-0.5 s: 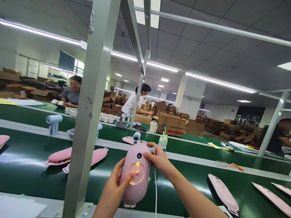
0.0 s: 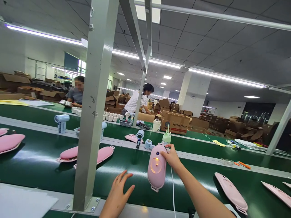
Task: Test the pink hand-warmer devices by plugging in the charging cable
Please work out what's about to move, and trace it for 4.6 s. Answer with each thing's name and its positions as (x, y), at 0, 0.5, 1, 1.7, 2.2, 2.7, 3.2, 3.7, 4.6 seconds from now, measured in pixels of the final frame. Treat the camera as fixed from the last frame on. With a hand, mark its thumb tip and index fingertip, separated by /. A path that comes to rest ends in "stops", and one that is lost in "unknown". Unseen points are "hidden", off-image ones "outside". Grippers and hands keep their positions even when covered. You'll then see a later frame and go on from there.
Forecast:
white charging cable: (173, 191) (174, 195) (174, 195) (174, 202) (173, 198) (164, 192) (165, 187) (166, 204) (162, 212)
pink hand warmer: (157, 168) (159, 170) (160, 173) (166, 183) (176, 186) stops
pink hand warmer: (102, 156) (102, 156) (102, 156) (102, 156) (114, 158) (130, 148) (151, 186) (146, 203) hidden
left hand: (131, 185)/(131, 176) (125, 192)/(127, 182) (126, 190)/(128, 182) (126, 190)/(128, 182) (116, 164)/(116, 156) (120, 155)/(117, 154) (122, 180)/(124, 169) (118, 197)/(123, 188) (117, 207)/(124, 189)
right hand: (161, 151)/(163, 148) (161, 152)/(162, 150) (161, 152)/(162, 151) (159, 157)/(160, 157) (152, 173)/(153, 173) (151, 161)/(152, 160) (143, 154)/(139, 158) (138, 181)/(132, 186) (136, 199)/(129, 188)

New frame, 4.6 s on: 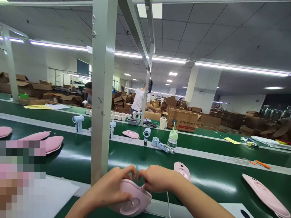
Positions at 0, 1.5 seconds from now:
white charging cable: (169, 205) (157, 184)
pink hand warmer: (133, 199) (118, 162)
left hand: (127, 196)/(133, 182) (123, 164)/(122, 147)
right hand: (144, 191)/(138, 181) (140, 169)/(140, 177)

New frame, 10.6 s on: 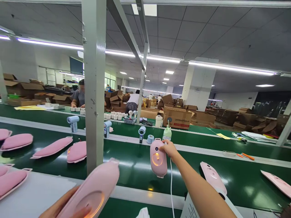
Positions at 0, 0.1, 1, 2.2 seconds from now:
white charging cable: (171, 187) (171, 187) (172, 182) (129, 174)
pink hand warmer: (158, 159) (158, 159) (157, 169) hidden
pink hand warmer: hidden (103, 175) (114, 172) (98, 173)
right hand: (159, 144)/(160, 143) (158, 144)/(159, 144) (158, 148)/(159, 147) (122, 182)/(118, 171)

